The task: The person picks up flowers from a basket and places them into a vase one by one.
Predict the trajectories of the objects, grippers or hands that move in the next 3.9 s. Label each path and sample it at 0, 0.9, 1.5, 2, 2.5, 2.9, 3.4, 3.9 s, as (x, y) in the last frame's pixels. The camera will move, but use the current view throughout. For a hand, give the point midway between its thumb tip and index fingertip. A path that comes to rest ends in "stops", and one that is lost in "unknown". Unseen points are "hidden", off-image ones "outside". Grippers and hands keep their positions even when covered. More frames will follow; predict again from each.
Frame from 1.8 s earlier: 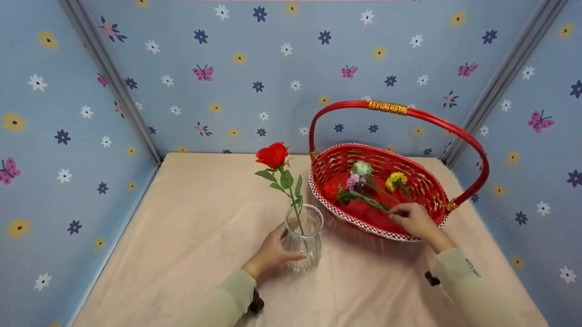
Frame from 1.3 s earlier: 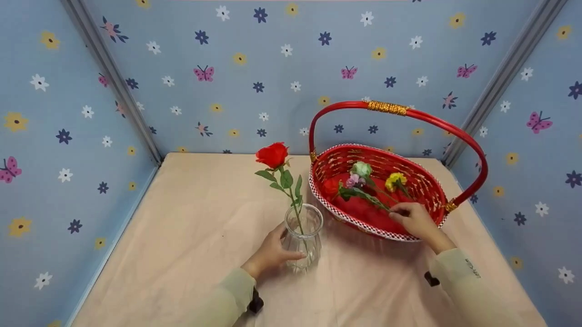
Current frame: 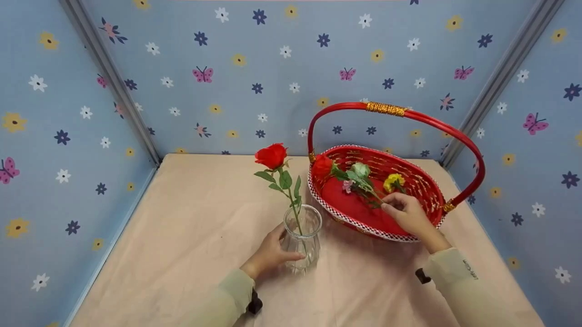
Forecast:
red rose: (352, 181) (348, 180) (346, 175) (340, 174) (333, 170) (328, 164) (325, 149) (327, 143)
right hand: (375, 201) (364, 203) (356, 204) (348, 200) (335, 191) (328, 182) (322, 170) (317, 164)

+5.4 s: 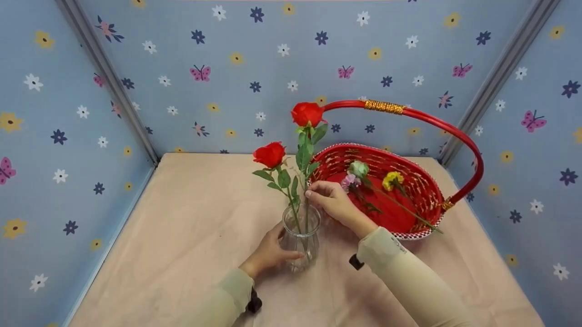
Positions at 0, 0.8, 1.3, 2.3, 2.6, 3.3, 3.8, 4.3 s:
red rose: (306, 166) (295, 178) (305, 185) stops
right hand: (300, 190) (295, 199) (305, 199) (331, 196) (338, 196) (358, 199) (367, 200) (369, 201)

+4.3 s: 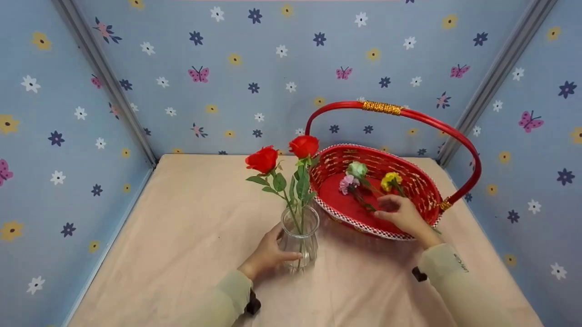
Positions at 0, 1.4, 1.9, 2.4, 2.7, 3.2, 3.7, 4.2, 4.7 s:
pink carnation: (361, 200) (362, 200) (363, 198) (367, 191) (368, 187) (354, 179) (358, 173) (362, 165) (360, 158)
right hand: (368, 202) (372, 207) (373, 205) (381, 201) (380, 199) (363, 196) (356, 196) (352, 193) (346, 182)

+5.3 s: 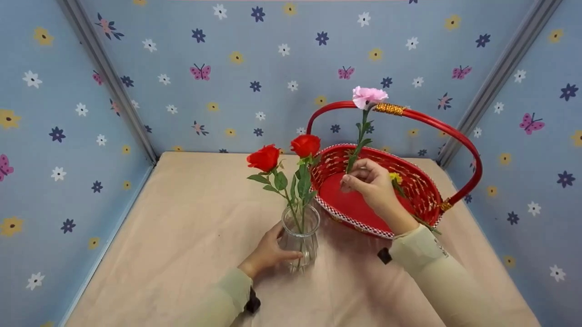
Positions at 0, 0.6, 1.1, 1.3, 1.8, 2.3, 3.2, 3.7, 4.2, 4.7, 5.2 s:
pink carnation: (358, 148) (332, 158) (314, 173) (311, 176) (302, 181) (298, 191) stops
right hand: (340, 171) (318, 182) (309, 197) (306, 200) (301, 204) (300, 202) (323, 199) (335, 199) (347, 199) (354, 201) (360, 199)

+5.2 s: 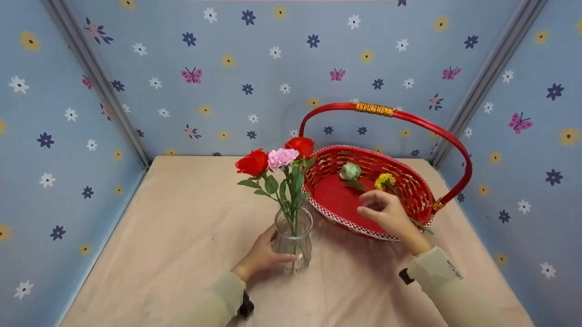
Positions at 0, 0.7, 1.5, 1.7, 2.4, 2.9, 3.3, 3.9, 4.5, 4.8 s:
right hand: (352, 200) (355, 198) (370, 190) (373, 189) (377, 193) (376, 197) (376, 198) (375, 199) stops

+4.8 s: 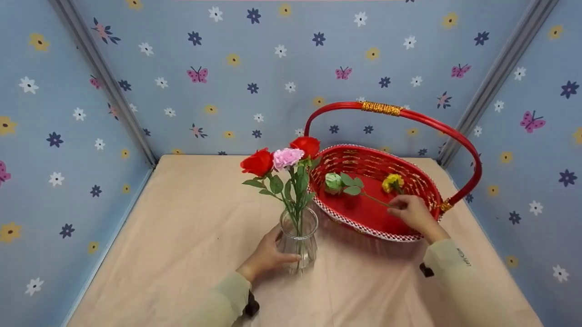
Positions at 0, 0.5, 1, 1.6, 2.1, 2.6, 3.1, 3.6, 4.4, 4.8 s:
pale green rose: (366, 195) (368, 192) (368, 187) (366, 180) (362, 177) (362, 170) (362, 166) (360, 163) (363, 160) (365, 154)
right hand: (381, 203) (383, 202) (383, 200) (384, 197) (378, 195) (375, 191) (377, 187) (370, 185) (353, 190) (345, 179)

